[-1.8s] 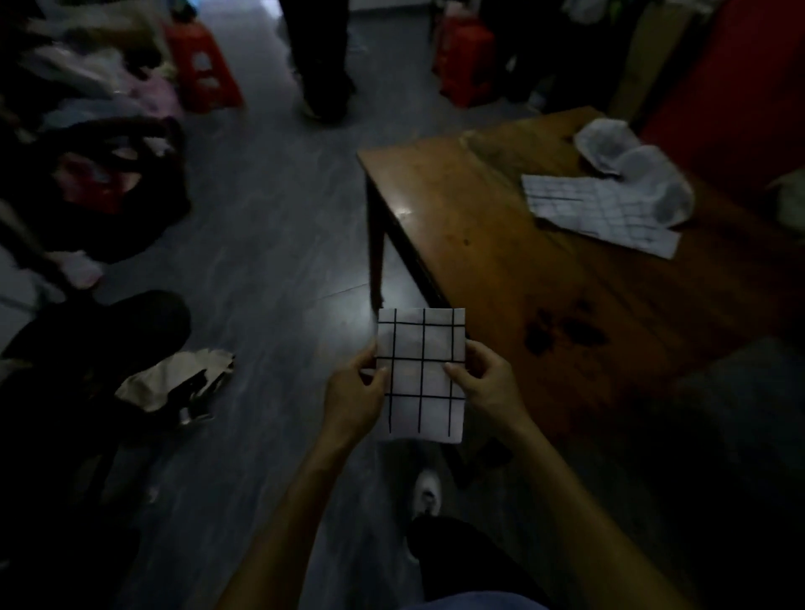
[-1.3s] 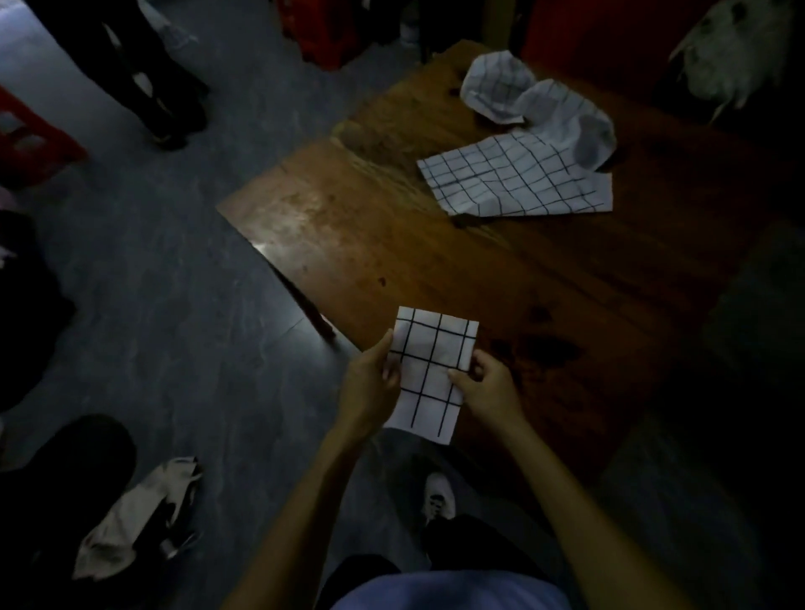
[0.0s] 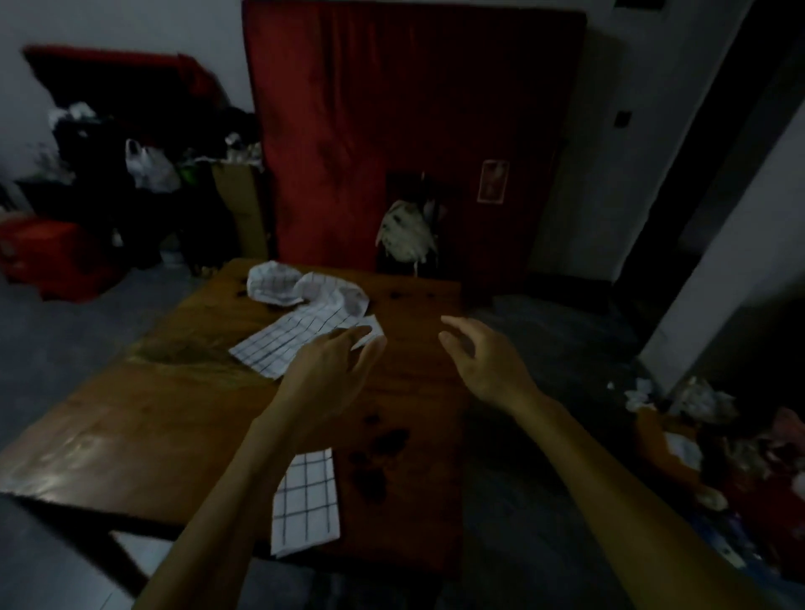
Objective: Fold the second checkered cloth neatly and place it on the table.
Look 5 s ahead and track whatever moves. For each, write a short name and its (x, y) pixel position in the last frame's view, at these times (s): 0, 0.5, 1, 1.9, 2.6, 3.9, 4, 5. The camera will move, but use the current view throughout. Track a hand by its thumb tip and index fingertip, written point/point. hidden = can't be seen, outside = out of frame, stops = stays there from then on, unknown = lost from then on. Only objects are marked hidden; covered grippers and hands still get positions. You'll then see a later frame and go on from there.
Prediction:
right hand: (441, 332)/(441, 315) (655, 255)/(638, 238) (616, 198)/(608, 187) (564, 156)/(557, 152) (470, 149)/(464, 149) (346, 195)/(339, 196) (339, 201)/(332, 204) (297, 274)/(296, 278)

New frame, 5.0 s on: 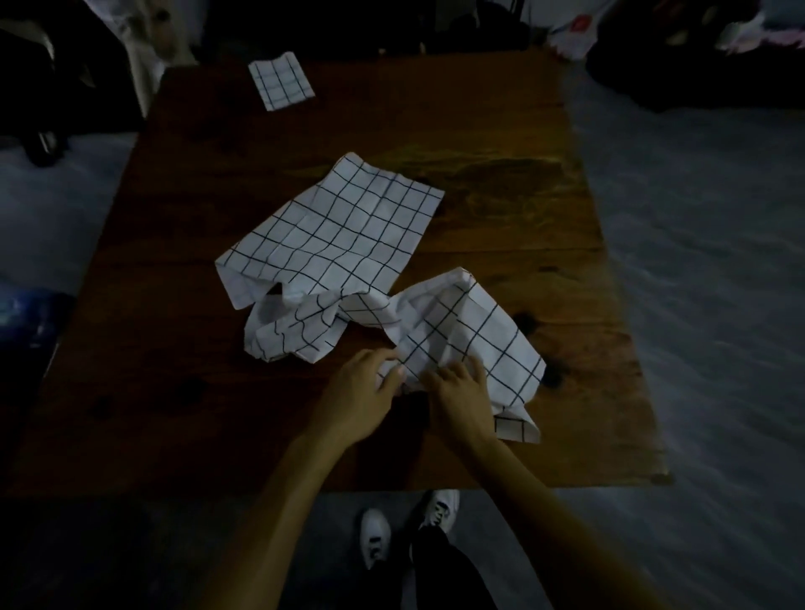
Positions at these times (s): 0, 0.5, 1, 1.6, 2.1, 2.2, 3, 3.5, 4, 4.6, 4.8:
white checkered cloth: (468, 342) (464, 362) (471, 353) (464, 304) (592, 182) (595, 193) (520, 381) (502, 405) (506, 365) (498, 357) (498, 357)
left hand: (401, 363)/(399, 348) (452, 375)/(426, 320) (482, 317)/(480, 317) (490, 229)/(482, 207) outside (537, 35)/(550, 7) (416, 422)/(426, 420) (414, 413)/(431, 410) (432, 315)/(449, 310) (505, 343)/(489, 314) (508, 365)/(487, 329)
right hand: (425, 394)/(421, 380) (493, 306)/(485, 336) (574, 266)/(563, 269) (597, 190)/(591, 208) (787, 58)/outside (781, 99)/outside (606, 472)/(608, 470) (592, 455)/(601, 439) (589, 338)/(590, 306) (532, 339)/(549, 301) (526, 375)/(530, 341)

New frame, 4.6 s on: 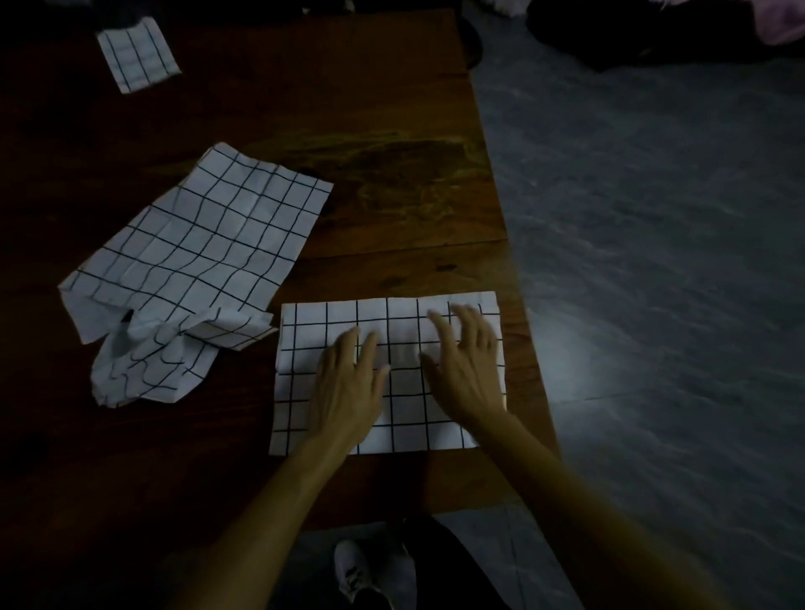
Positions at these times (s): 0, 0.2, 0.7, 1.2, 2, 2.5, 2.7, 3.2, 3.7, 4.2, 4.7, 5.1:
left hand: (385, 364)/(372, 330) (393, 386)/(374, 344) (392, 392)/(374, 353) (420, 410)/(410, 365) (449, 442)/(447, 442) (436, 441)/(448, 419) (431, 441)/(445, 415) (392, 424)/(375, 378) (376, 402)/(364, 359) (365, 394)/(350, 354) (331, 399)/(308, 360) (344, 396)/(334, 360)
right hand: (419, 354)/(434, 311) (415, 394)/(424, 353) (421, 394)/(427, 349) (483, 391)/(491, 355) (506, 453)/(510, 439) (517, 451)/(512, 442) (512, 454)/(514, 444) (422, 430)/(426, 390) (372, 403)/(381, 360) (406, 404)/(416, 362) (453, 400)/(464, 362) (394, 400)/(402, 361)

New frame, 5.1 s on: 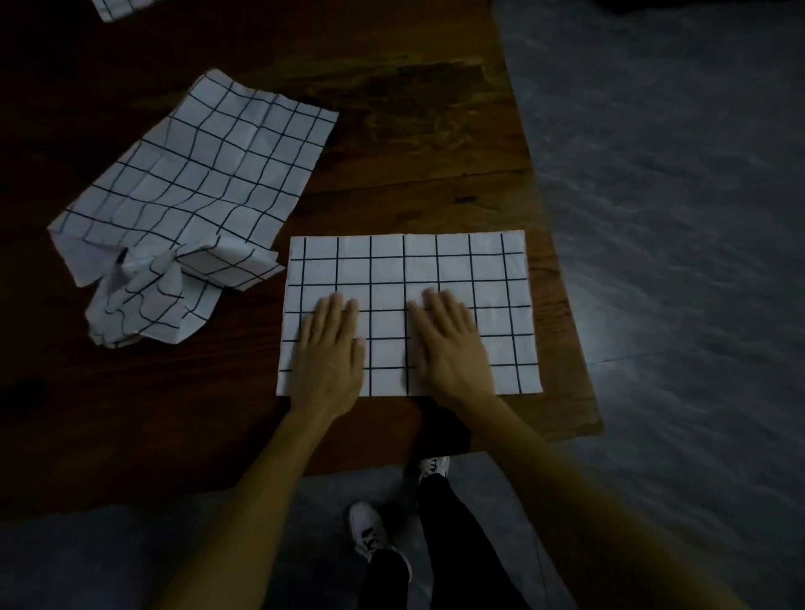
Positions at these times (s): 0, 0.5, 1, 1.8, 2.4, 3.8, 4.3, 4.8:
white checkered cloth: (407, 314) (407, 314) (407, 314) (408, 307) (418, 295) (427, 334) (428, 308) (429, 301)
left hand: (359, 334)/(346, 297) (401, 374)/(390, 349) (382, 388)/(378, 389) (398, 366)/(395, 362) (355, 265)/(370, 233) (412, 251)/(411, 225) (385, 272)/(393, 267) (403, 248)/(433, 222)
right hand: (413, 338)/(420, 297) (434, 374)/(437, 328) (425, 396)/(427, 386) (427, 356)/(429, 338) (462, 273)/(446, 247) (466, 236)/(434, 225) (504, 199)/(481, 196) (450, 209)/(444, 177)

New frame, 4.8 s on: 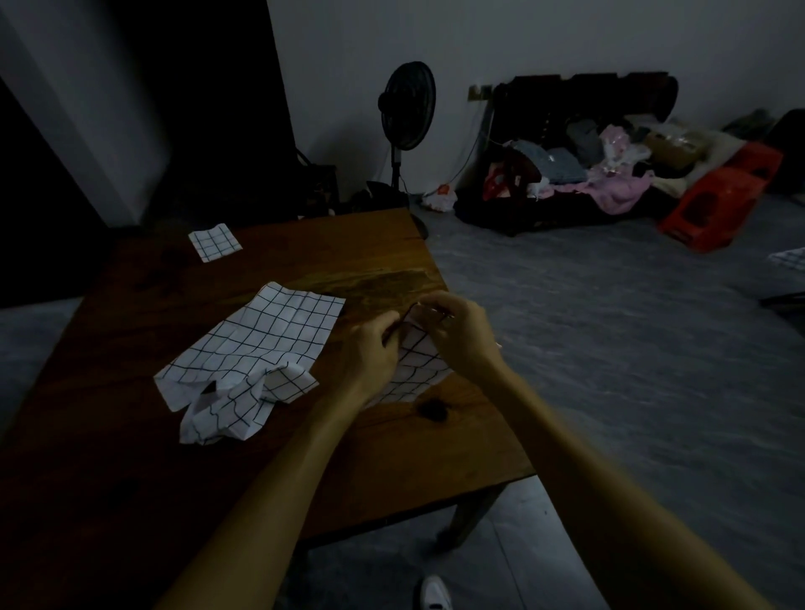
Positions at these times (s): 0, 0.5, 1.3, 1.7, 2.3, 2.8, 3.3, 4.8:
white checkered cloth: (413, 361) (399, 356) (409, 351) (409, 351) (401, 360) (409, 337) (410, 348) (417, 359)
left hand: (403, 325)/(411, 318) (385, 310)/(386, 315) (368, 311)/(377, 310) (367, 310)/(377, 307) (374, 326)/(377, 316) (353, 355)/(367, 345) (381, 328)/(387, 321) (410, 298)/(417, 317)
right hand: (415, 312)/(412, 305) (431, 323)/(433, 314) (459, 313)/(458, 294) (462, 312)/(464, 290) (410, 307)/(404, 300) (430, 282)/(423, 275) (419, 291)/(412, 284) (429, 313)/(420, 306)

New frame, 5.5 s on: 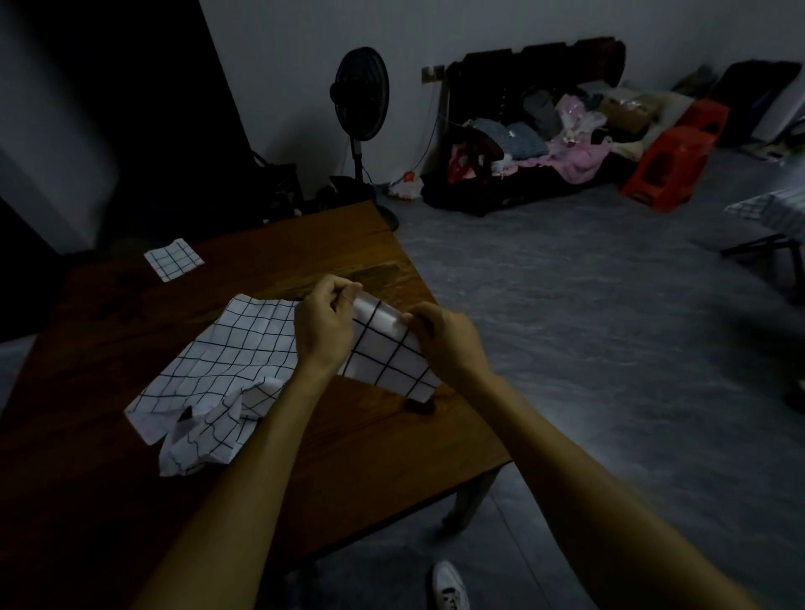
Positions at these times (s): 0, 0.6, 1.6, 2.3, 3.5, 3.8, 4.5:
white checkered cloth: (382, 347) (366, 350) (381, 359) (385, 374) (387, 349) (371, 364) (424, 381)
left hand: (356, 283)/(356, 292) (341, 287)/(344, 292) (344, 292)/(345, 295) (368, 294)/(371, 298) (362, 332)/(344, 308) (332, 353)/(314, 335) (390, 359)/(394, 358)
right hand: (405, 314)/(409, 322) (422, 322)/(418, 323) (424, 334)/(430, 344) (394, 324)/(393, 332) (412, 325)/(407, 326) (394, 339)/(390, 338) (452, 362)/(449, 345)

